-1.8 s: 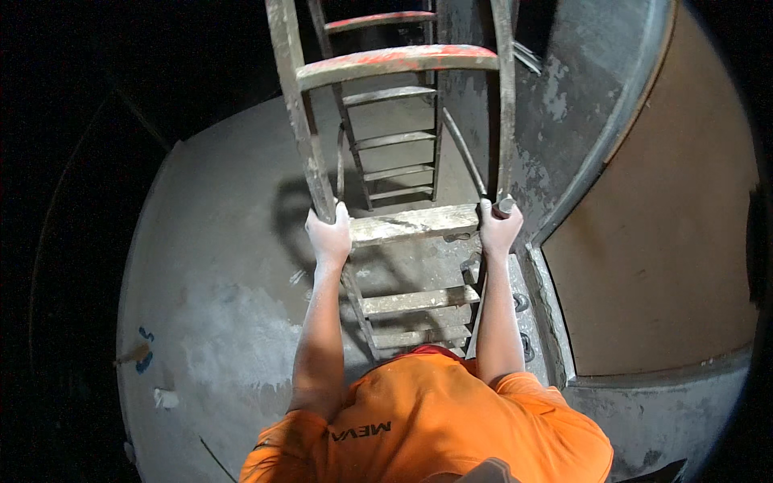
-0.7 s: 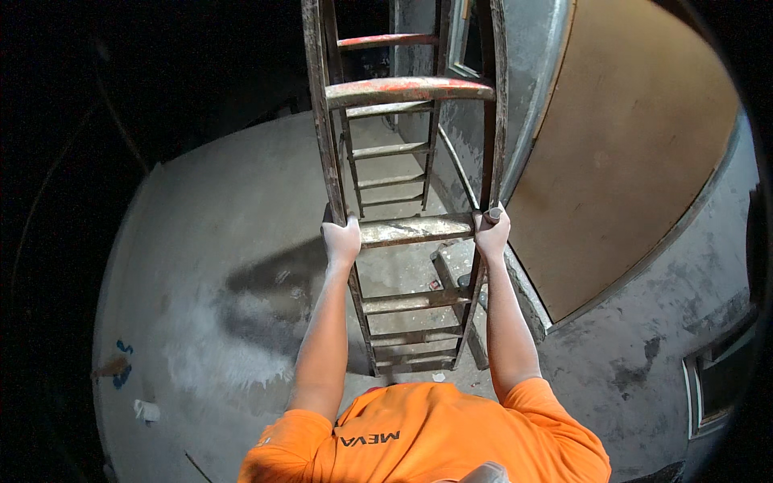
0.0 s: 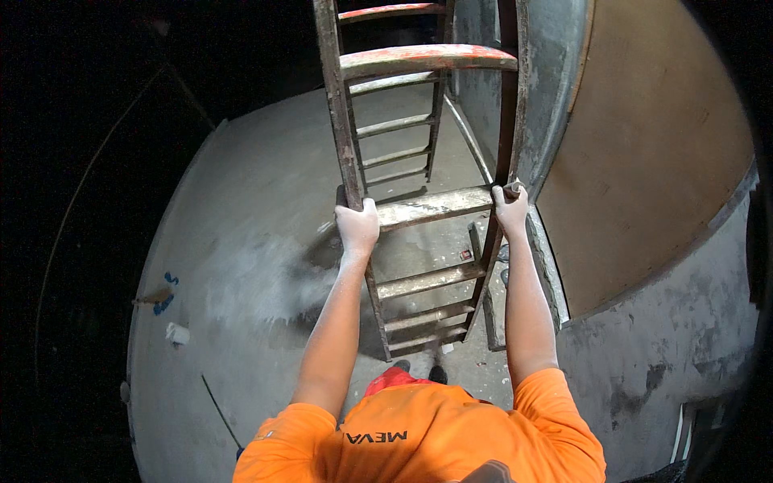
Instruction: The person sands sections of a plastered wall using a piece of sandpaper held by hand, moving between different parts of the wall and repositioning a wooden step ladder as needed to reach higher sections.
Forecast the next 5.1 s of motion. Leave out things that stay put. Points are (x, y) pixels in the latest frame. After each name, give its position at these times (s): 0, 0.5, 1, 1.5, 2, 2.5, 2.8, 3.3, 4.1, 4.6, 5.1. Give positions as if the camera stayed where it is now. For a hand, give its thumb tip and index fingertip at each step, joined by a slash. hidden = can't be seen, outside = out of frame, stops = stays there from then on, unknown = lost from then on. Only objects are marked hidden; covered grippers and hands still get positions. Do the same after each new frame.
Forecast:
wooden step ladder: (423, 169) (401, 175) (403, 173) (400, 179) (405, 161) (410, 163) (408, 152) (390, 168) (396, 228) (389, 231) (389, 231)
piece of sandpaper: (512, 191) (477, 180) (484, 178) (484, 181) (508, 200) (513, 236) (512, 238) (492, 230) (503, 260) (511, 258) (518, 261)
left hand: (364, 197)/(355, 201) (348, 222)/(338, 227) (356, 224)/(347, 221) (362, 225)/(352, 224) (361, 208)/(353, 204) (360, 208)/(355, 208) (355, 197)/(351, 196) (343, 199)/(338, 202) (327, 228)/(325, 232) (331, 232)/(329, 224) (332, 236)/(329, 224)
right hand: (494, 186)/(503, 188) (464, 183)/(462, 169) (468, 180)/(469, 164) (468, 184)/(472, 184) (496, 197)/(496, 189) (498, 225)/(501, 232) (496, 224)/(499, 237) (476, 223)/(483, 225) (481, 257)/(491, 245) (488, 254)/(495, 252) (496, 252)/(500, 250)

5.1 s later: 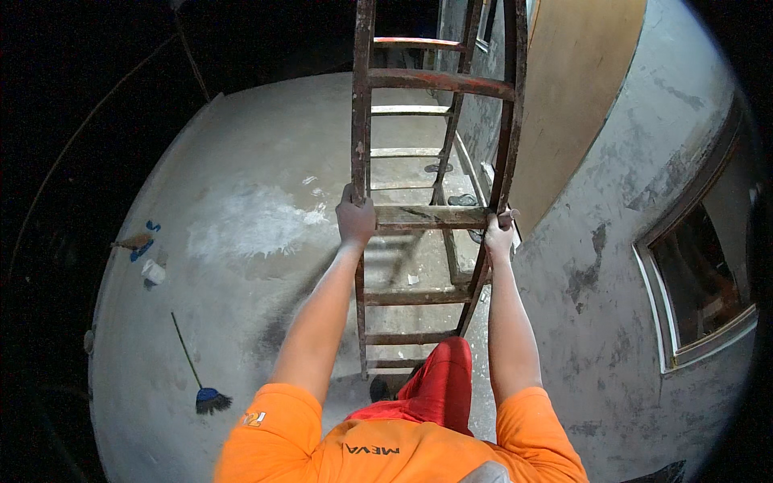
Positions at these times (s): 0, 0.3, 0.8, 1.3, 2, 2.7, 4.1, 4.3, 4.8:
piece of sandpaper: (507, 219) (512, 224) (528, 145) (562, 52) (555, 44) (557, 49) (545, 75) (543, 83) (604, 75)
left hand: (365, 198)/(361, 189) (382, 188)/(357, 156) (482, 99)/(510, 65) outside outside outside outside outside outside
right hand: (490, 213)/(493, 212) (496, 218)/(500, 212) (504, 149)/(517, 115) (543, 37)/(552, 23) (541, 27)/(532, 34) (543, 32)/(529, 41) (525, 65)/(510, 65) (529, 69)/(524, 77) (587, 69)/(597, 69)

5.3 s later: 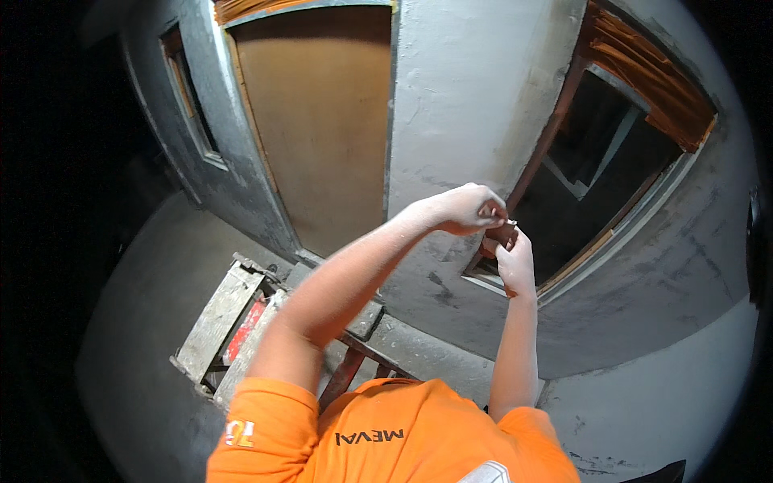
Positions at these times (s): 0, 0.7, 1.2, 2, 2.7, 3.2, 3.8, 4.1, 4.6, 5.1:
piece of sandpaper: (501, 232) (471, 222) (464, 143) (448, 96) (432, 73) (422, 95) (442, 34) (425, 73) (432, 35) (427, 70)
left hand: (500, 226)/(500, 218) (457, 214)/(462, 204) (417, 175)/(425, 147) (445, 103)/(451, 97) (391, 100)/(386, 67) (393, 128)/(400, 92) (386, 125)/(395, 94) (387, 130)/(392, 97) stops
right hand: (487, 240)/(489, 226) (461, 235)/(465, 230) (481, 147)/(476, 142) (460, 102)/(453, 90) (440, 72)/(438, 63) (434, 93)/(426, 90) (451, 45)/(440, 36) (432, 72)/(426, 69) (443, 40)/(430, 33) (446, 60)/(429, 51)

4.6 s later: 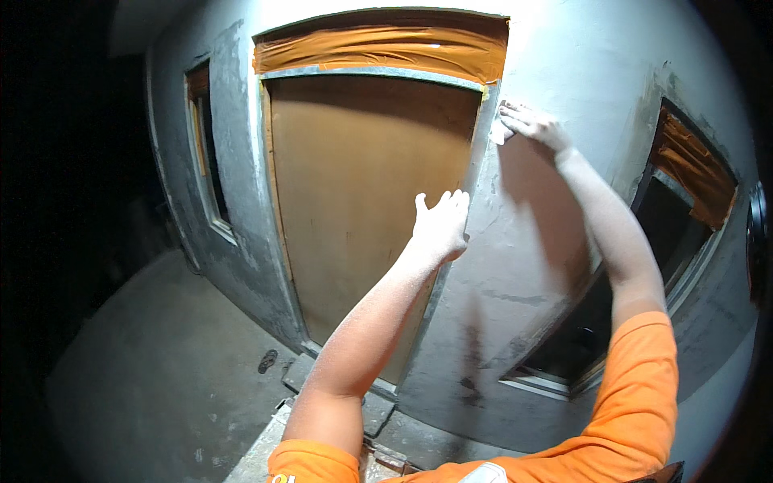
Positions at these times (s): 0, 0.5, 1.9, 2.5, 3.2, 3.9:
piece of sandpaper: (502, 126) (495, 167) (488, 214) (489, 197) (500, 194) (497, 194)
left hand: (458, 236)/(462, 204) (454, 240)/(461, 201) (448, 239)/(458, 208) (432, 249)/(453, 217) (441, 265)/(441, 216) (446, 266)/(451, 215)
right hand: (514, 133)/(501, 123) (515, 155)/(499, 144) (506, 206)/(487, 201) (504, 197)/(492, 187) (520, 193)/(498, 184) (516, 192)/(493, 182)

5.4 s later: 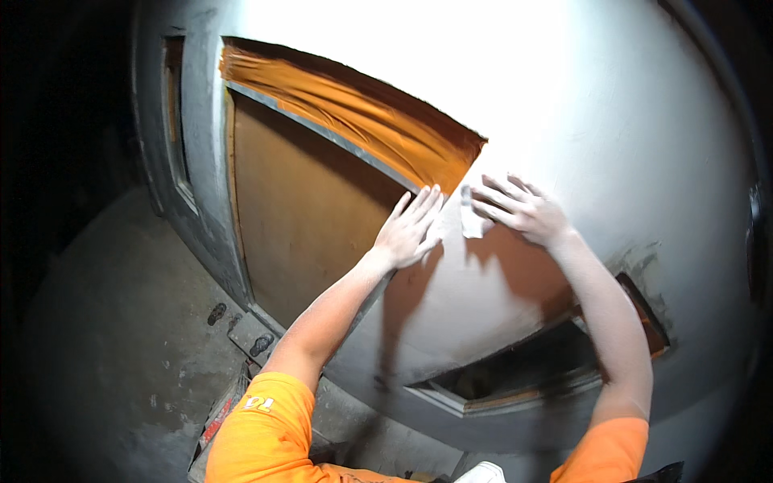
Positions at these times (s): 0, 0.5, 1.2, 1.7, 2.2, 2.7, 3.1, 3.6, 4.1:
piece of sandpaper: (473, 213) (515, 162) (510, 131) (462, 133) (468, 65) (449, 79) (421, 52) (401, 41) (391, 55)
left hand: (442, 236)/(440, 194) (462, 212)/(469, 171) (454, 180)/(456, 144) (433, 161)/(428, 128) (430, 157)/(431, 129) (419, 148)/(417, 118) (407, 134)/(392, 102) (313, 84)/(285, 73) (398, 136)/(370, 102)
right hand: (502, 212)/(479, 197) (533, 177)/(517, 154) (530, 153)/(511, 131) (494, 133)/(470, 114) (497, 91)/(469, 66) (468, 78)/(441, 62) (447, 58)/(424, 42) (414, 55)/(399, 37) (415, 65)/(388, 56)

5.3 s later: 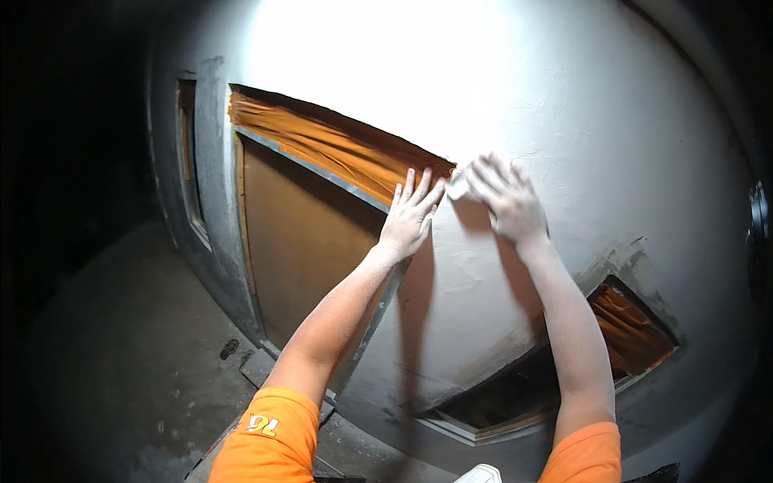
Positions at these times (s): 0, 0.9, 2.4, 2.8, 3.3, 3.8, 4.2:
piece of sandpaper: (463, 184) (501, 159) (562, 263) (568, 282) (565, 283) (577, 263) (564, 270)
left hand: (432, 207)/(442, 179) (439, 234)/(430, 196) (535, 289)/(558, 253) (544, 286)/(569, 270) (541, 287)/(565, 272) (553, 270)/(573, 248) (543, 283)/(560, 254)
right hand: (486, 192)/(469, 174) (525, 179)/(507, 157) (567, 288)/(565, 263) (554, 307)/(593, 288) (553, 304)/(586, 282) (541, 314)/(575, 295) (523, 328)/(557, 308)

